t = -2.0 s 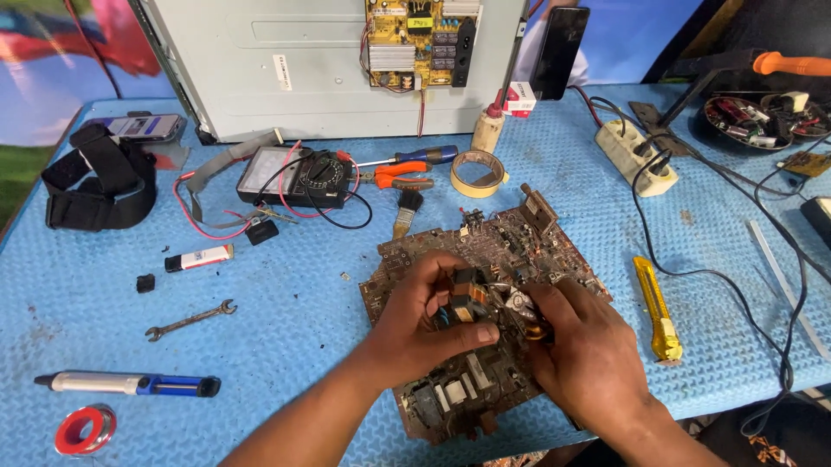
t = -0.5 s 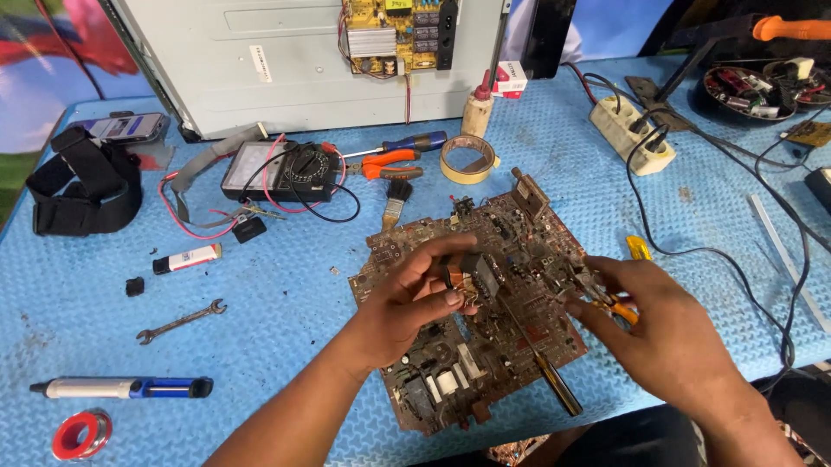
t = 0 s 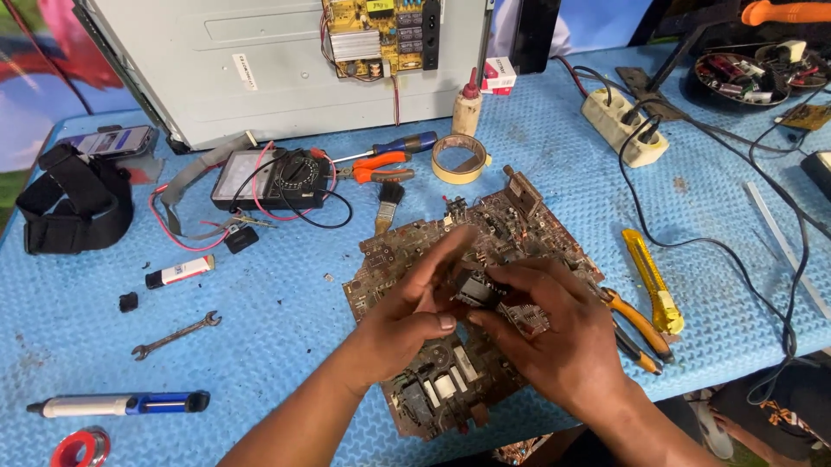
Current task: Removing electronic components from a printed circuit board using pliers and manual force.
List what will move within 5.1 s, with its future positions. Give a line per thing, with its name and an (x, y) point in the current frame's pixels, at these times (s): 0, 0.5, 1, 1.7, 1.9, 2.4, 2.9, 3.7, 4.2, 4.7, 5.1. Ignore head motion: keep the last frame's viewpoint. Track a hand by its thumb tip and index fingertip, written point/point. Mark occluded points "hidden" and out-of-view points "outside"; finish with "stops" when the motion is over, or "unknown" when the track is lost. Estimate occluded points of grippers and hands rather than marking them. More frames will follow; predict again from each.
small copper-banded transformer: (475, 291) (457, 283) (454, 284) (460, 282) (459, 283) (459, 288) (460, 289) (463, 298) (484, 303) (470, 297) (460, 293)
yellow and black cutting pliers: (627, 324) (611, 305) (624, 286) (557, 290) (552, 291) (545, 289) (542, 291) (549, 312) (557, 329) (541, 343) (570, 302)
left hand: (452, 323)/(464, 231) (454, 311)/(464, 242) (455, 302)/(461, 260) (461, 298)/(472, 267) (466, 303)/(472, 277) (471, 307)/(470, 295) (469, 308)/(471, 285) (468, 307)/(479, 288) (467, 304)/(486, 295) (458, 307)/(478, 263) (459, 299)/(467, 277)
right hand: (477, 319)/(496, 273) (591, 332)/(610, 285) (638, 308)/(624, 275) (578, 312)/(548, 262) (586, 306)/(536, 253) (585, 297)/(533, 259) (576, 303)/(528, 262) (560, 334)/(530, 282) (541, 350)/(520, 309) (529, 364)/(500, 346) (573, 315)/(550, 272)

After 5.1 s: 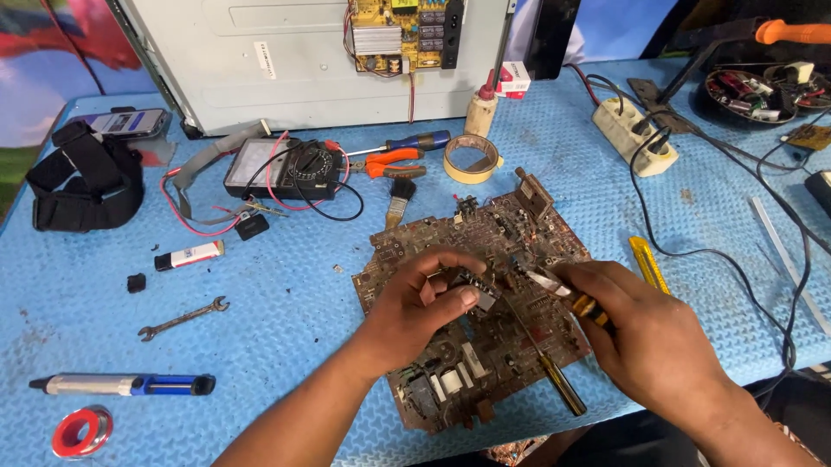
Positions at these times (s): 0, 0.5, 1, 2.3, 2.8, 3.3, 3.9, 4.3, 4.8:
small copper-banded transformer: (473, 289) (473, 287) (473, 288) (487, 299) (478, 290) (478, 294) (480, 297) (482, 304) (478, 293)
yellow and black cutting pliers: (580, 304) (559, 296) (553, 294) (555, 343) (558, 319) (549, 306) (555, 322) (540, 359) (560, 318)
left hand: (471, 295)/(479, 273) (476, 302)/(479, 275) (480, 310)/(479, 277) (479, 315)/(495, 266) (473, 296)/(482, 263) (479, 307)/(471, 274) (479, 306)/(481, 275) (472, 318)/(494, 279) (478, 305)/(487, 264)
right hand: (581, 317)/(561, 273) (592, 312)/(542, 261) (577, 313)/(537, 259) (535, 369)/(521, 362) (558, 339)/(542, 288) (579, 323)/(539, 268) (535, 341)/(524, 316) (527, 378)/(505, 367) (562, 333)/(543, 286)

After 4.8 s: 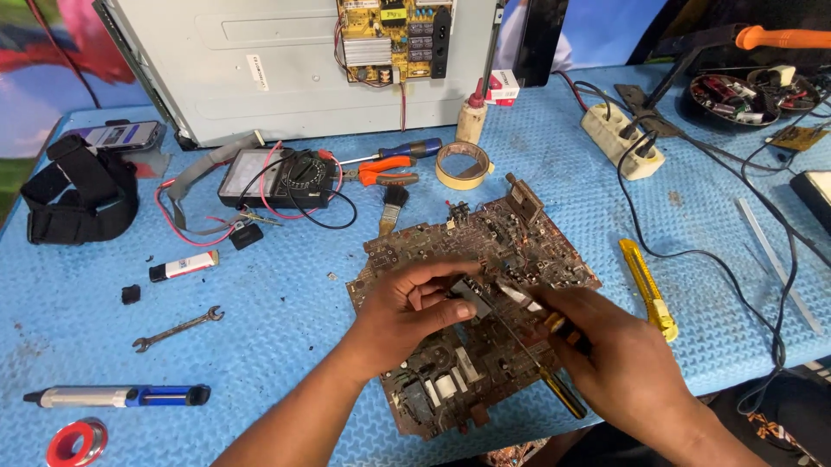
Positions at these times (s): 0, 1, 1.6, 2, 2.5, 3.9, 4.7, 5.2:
small copper-banded transformer: (470, 297) (469, 297) (465, 298) (462, 286) (459, 285) (457, 292) (456, 281) (458, 285)
yellow and black cutting pliers: (552, 320) (542, 313) (528, 334) (537, 296) (527, 295) (520, 327) (528, 293) (516, 294)
left hand: (470, 309)/(478, 268) (470, 309)/(480, 271) (463, 308)/(483, 276) (468, 304)/(472, 261) (471, 306)/(469, 261) (458, 303)/(471, 257) (461, 300)/(456, 260) (469, 308)/(452, 269)
right hand: (554, 336)/(534, 289) (528, 328)/(522, 291) (512, 352)/(500, 331) (570, 326)/(529, 268) (559, 314)/(521, 264) (501, 347)/(495, 333) (553, 320)/(523, 257) (534, 317)/(509, 258)

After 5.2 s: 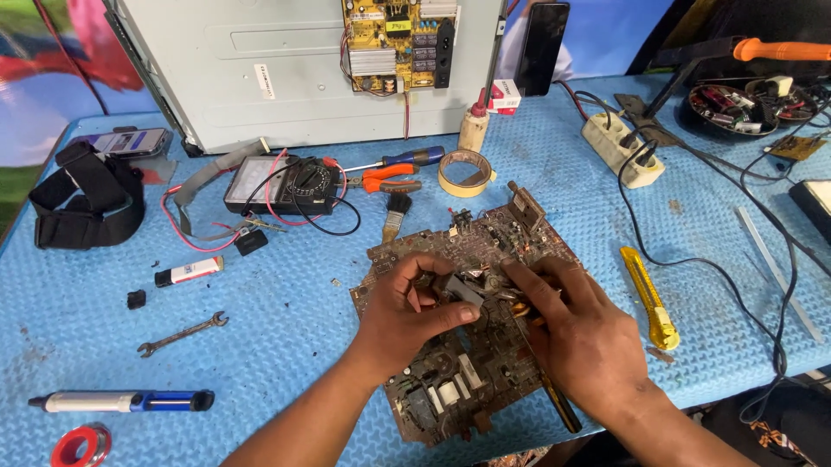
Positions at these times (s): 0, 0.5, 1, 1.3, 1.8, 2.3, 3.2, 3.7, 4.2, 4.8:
yellow and black cutting pliers: (518, 300) (526, 313) (522, 330) (543, 304) (521, 300) (516, 301) (517, 329) (557, 289) (593, 278) (622, 289)
left hand: (472, 313)/(455, 275) (468, 313)/(464, 274) (460, 302)/(481, 257) (466, 307)/(472, 265) (472, 318)/(464, 275) (476, 321)/(456, 278) (461, 321)/(466, 280) (452, 312)/(461, 263) (458, 315)/(461, 247) (465, 326)/(467, 274)
right hand: (536, 323)/(512, 265) (514, 329)/(509, 290) (503, 346)/(490, 341) (547, 313)/(524, 272) (546, 324)/(517, 268) (540, 326)/(512, 269) (499, 346)/(490, 335) (538, 306)/(539, 265) (587, 290)/(596, 256) (501, 336)/(495, 301)

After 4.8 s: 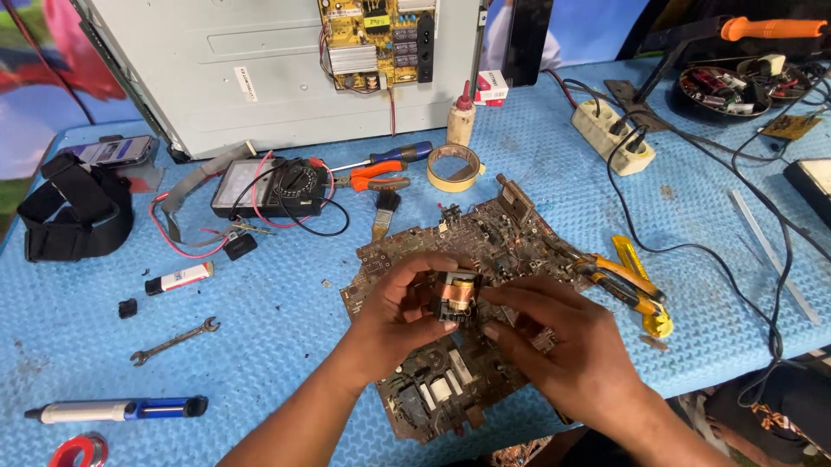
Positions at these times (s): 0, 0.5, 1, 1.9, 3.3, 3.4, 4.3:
small copper-banded transformer: (458, 294) (458, 300) (460, 301) (467, 310) (453, 303) (453, 305) (467, 315)
yellow utility knife: (643, 285) (643, 285) (643, 285) (643, 285) (643, 285) (643, 285) (679, 256)
left hand: (455, 323)/(455, 270) (444, 327)/(459, 279) (460, 329)/(455, 277) (457, 340)/(468, 282) (458, 319)/(471, 268) (456, 322)/(471, 268) (474, 337)/(482, 284)
right hand: (490, 331)/(484, 296) (482, 322)/(483, 303) (482, 324)/(484, 315) (473, 335)/(473, 320) (658, 329)/(659, 293) (674, 322)/(675, 281) (687, 305)/(676, 287)

